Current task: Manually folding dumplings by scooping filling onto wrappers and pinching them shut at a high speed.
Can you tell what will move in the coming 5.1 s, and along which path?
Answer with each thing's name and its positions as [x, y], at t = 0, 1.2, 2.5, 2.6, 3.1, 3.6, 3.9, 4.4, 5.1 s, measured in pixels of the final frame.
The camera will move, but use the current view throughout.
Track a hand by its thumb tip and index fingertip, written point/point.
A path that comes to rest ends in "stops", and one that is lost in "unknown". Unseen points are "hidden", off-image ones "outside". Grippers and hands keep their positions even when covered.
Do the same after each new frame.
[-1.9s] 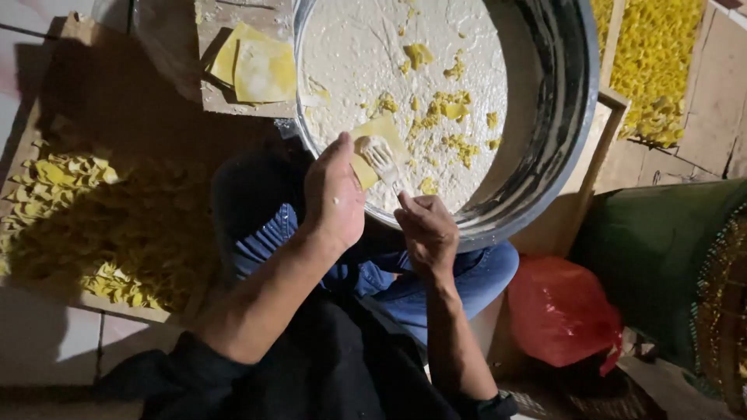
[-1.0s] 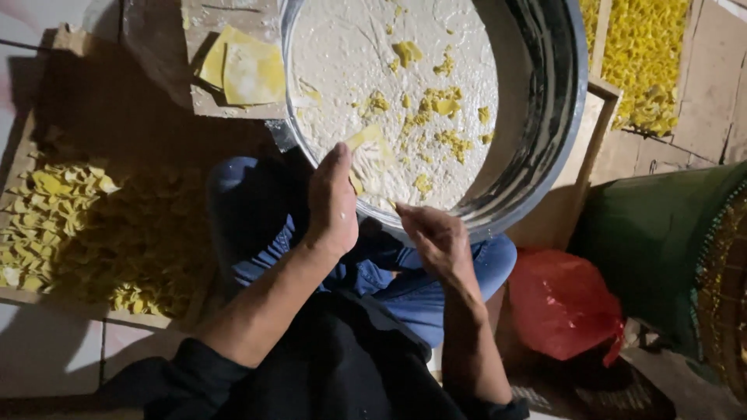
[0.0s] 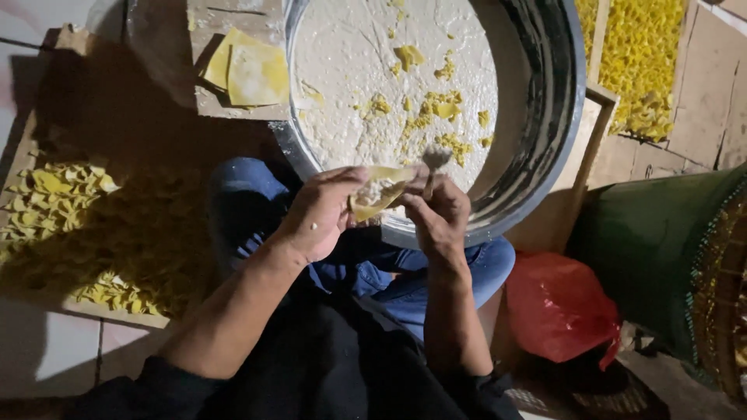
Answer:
metal fork: [431, 177] [367, 108] [314, 96] [319, 95] [353, 94] [384, 124] [388, 180] [381, 193] [401, 166]
yellow dumpling wrapper: [379, 191] [272, 171] [120, 167] [115, 167] hidden hidden hidden hidden hidden
yellow dumpling wrapper: [258, 75] [258, 75] [258, 75] [258, 75] [262, 54] [240, 55] [289, 99] [281, 125] [353, 123]
left hand: [367, 170]/[371, 175] [264, 176]/[265, 173] [120, 169]/[109, 165] [114, 164]/[98, 158] [270, 77]/[273, 85] [228, 52]/[226, 59] [275, 82]/[280, 82] [264, 100]/[270, 100] [329, 105]/[350, 115]
right hand: [398, 195]/[414, 200] [355, 149]/[349, 142] [303, 127]/[304, 122] [313, 126]/[309, 123] [340, 130]/[331, 120] [392, 162]/[388, 140] [398, 180]/[389, 189] [393, 200]/[381, 194] [416, 202]/[413, 185]

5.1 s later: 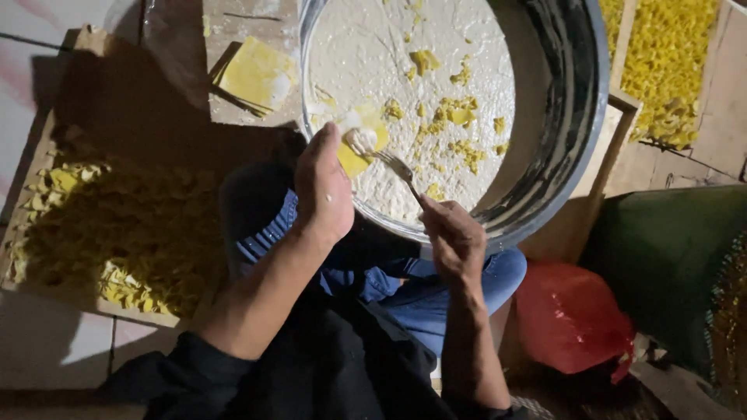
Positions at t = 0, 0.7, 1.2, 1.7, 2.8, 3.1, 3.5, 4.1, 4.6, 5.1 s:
metal fork: [409, 182] [395, 202] [414, 194] [418, 208] [457, 183] [430, 203] [429, 199] [448, 195] [450, 207] [380, 145]
yellow dumpling wrapper: [361, 139] [376, 160] [370, 172] [368, 162] [368, 194] [376, 198] [378, 200] [396, 201] [380, 209] [286, 199]
left hand: [336, 122]/[357, 131] [356, 153]/[373, 160] [357, 149]/[373, 156] [353, 145]/[369, 152] [364, 164]/[372, 181] [367, 165]/[375, 174] [365, 170]/[373, 174] [386, 210]/[383, 203] [372, 210]/[370, 211] [279, 206]/[279, 201]
right hand: [423, 219]/[420, 201] [408, 226]/[398, 212] [443, 214]/[435, 206] [445, 230]/[434, 222] [481, 243]/[478, 209] [398, 211]/[406, 201] [395, 210]/[403, 203] [407, 207]/[413, 197] [384, 211]/[408, 195] [356, 183]/[360, 165]

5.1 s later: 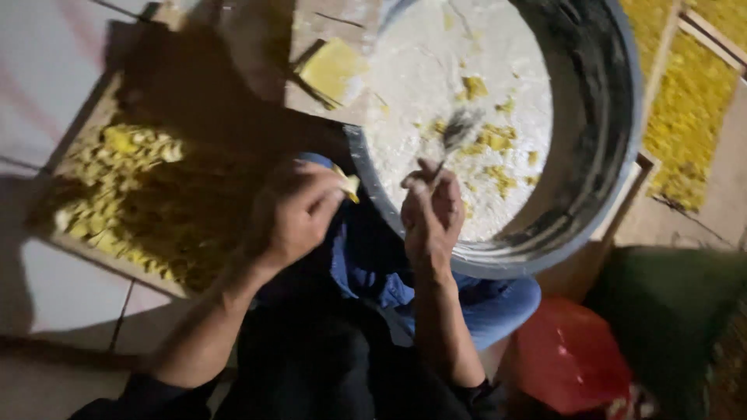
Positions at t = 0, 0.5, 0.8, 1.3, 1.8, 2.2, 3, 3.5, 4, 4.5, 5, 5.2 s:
metal fork: [447, 149] [418, 111] [414, 110] [416, 109] [421, 113] [424, 112] [453, 217] [454, 231] [461, 200] [470, 195] stops
yellow dumpling wrapper: [348, 184] [161, 132] [190, 134] hidden hidden hidden hidden hidden hidden hidden hidden hidden
yellow dumpling wrapper: [335, 70] [335, 70] [335, 70] [335, 70] [345, 59] [348, 64] [409, 144] [398, 150] [422, 155] [426, 145] [430, 168] [429, 156]
left hand: [344, 188]/[348, 183] [155, 134]/[152, 130] [191, 133]/[190, 136] [214, 110]/[207, 86] [347, 91]/[338, 84] [343, 57]/[339, 68] [402, 119]/[404, 132] [380, 141]/[387, 140] [409, 136]/[420, 140] [409, 126]/[421, 137] [412, 148]/[425, 151] [411, 137]/[425, 142]
right hand: [417, 180]/[422, 165] [395, 135]/[389, 128] [388, 133]/[382, 130] [393, 135]/[383, 128] [401, 138]/[390, 127] [403, 142]/[393, 130] [470, 227]/[457, 225] [469, 242]/[460, 248] [477, 236]/[474, 217] [483, 221]/[479, 211] [484, 217]/[479, 211] [490, 226]/[482, 213]

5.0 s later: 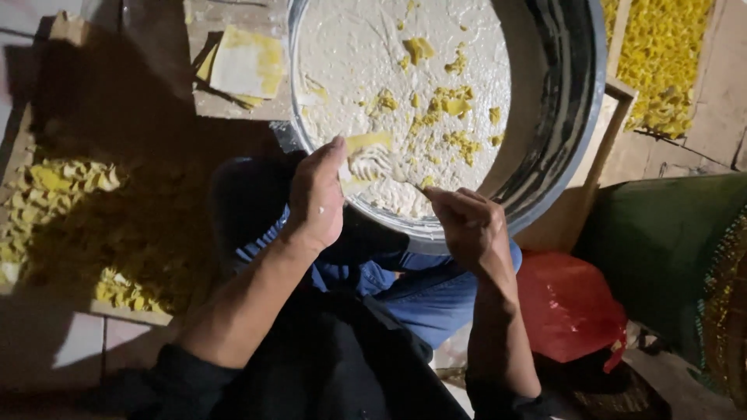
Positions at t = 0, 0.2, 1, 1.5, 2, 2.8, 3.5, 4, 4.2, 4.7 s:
metal fork: [411, 183] [413, 183] [418, 184] [462, 181] [463, 170] [430, 161] [337, 91] [327, 94] stops
yellow dumpling wrapper: [365, 159] [359, 148] [355, 151] [367, 173] [395, 189] [374, 200] [2, 159] [73, 134] [70, 125] hidden
left hand: [340, 141]/[359, 141] [332, 131]/[354, 132] [329, 128]/[350, 124] [342, 141]/[363, 144] [384, 217]/[377, 181] [374, 202]/[382, 178] outside [80, 141]/[78, 127] [93, 133]/[75, 121] [104, 143]/[91, 129]
right hand: [432, 201]/[426, 196] [440, 210]/[429, 198] [430, 213]/[426, 201] [409, 204]/[428, 182] [423, 193]/[439, 171] [376, 201]/[405, 171] [323, 129]/[318, 116] [313, 127]/[311, 118] [310, 128]/[311, 119] [316, 129]/[310, 121]

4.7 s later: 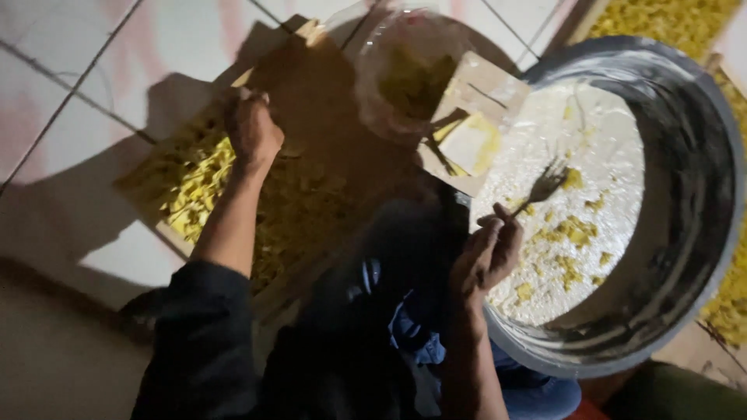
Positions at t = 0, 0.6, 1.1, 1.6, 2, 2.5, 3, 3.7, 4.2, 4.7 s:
metal fork: [529, 201] [532, 201] [538, 205] [560, 226] [525, 306] [521, 309] [530, 284] [567, 306] [572, 301] [561, 301]
yellow dumpling wrapper: [469, 144] [481, 134] [489, 112] [547, 175] [573, 234] [528, 229] [549, 249] [538, 242] [561, 258] [540, 246]
left hand: [270, 122]/[268, 108] [478, 156]/[475, 154] [485, 113]/[475, 121] [547, 183]/[569, 174] [582, 220]/[573, 214] [537, 208]/[528, 206] [542, 217]/[552, 230] [532, 224]/[534, 236] [562, 243]/[559, 260] [528, 229]/[523, 245]
right hand: [504, 222]/[496, 210] [508, 223]/[501, 209] [512, 227]/[505, 212] [541, 253]/[544, 237] [546, 318]/[528, 305] [543, 331]/[530, 316] [526, 317]/[538, 304] [579, 337]/[573, 321] [587, 339]/[581, 327] [576, 337]/[569, 319]

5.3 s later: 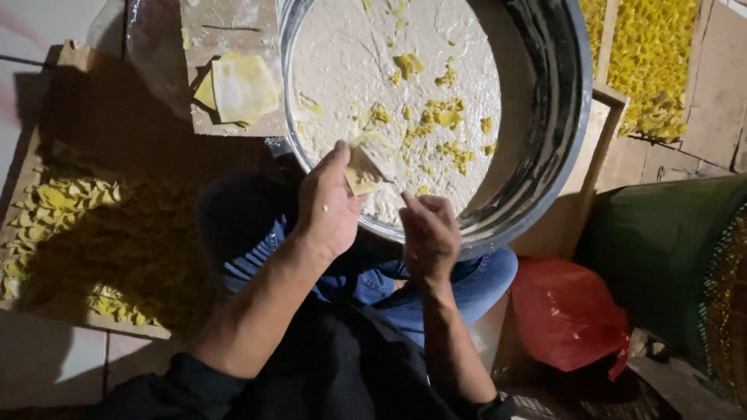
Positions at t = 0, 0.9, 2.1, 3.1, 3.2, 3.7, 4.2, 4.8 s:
metal fork: [391, 182] [450, 195] [461, 199] [325, 105] [312, 104] [317, 103] [324, 105] [327, 109]
yellow dumpling wrapper: [368, 163] [374, 176] [400, 206] outside [3, 161] [112, 163] hidden hidden
left hand: [340, 143]/[361, 142] [362, 150]/[375, 157] [393, 206]/[389, 210] outside [7, 171]/outside [98, 145]/[129, 162] [105, 143]/[78, 123] [221, 96]/[247, 106]
right hand: [404, 208]/[405, 198] [412, 205]/[430, 188] [406, 211]/[439, 214] [308, 134]/[307, 121] [295, 136]/[296, 126] [306, 133]/[303, 125] [317, 136]/[307, 127] [311, 141]/[308, 130]

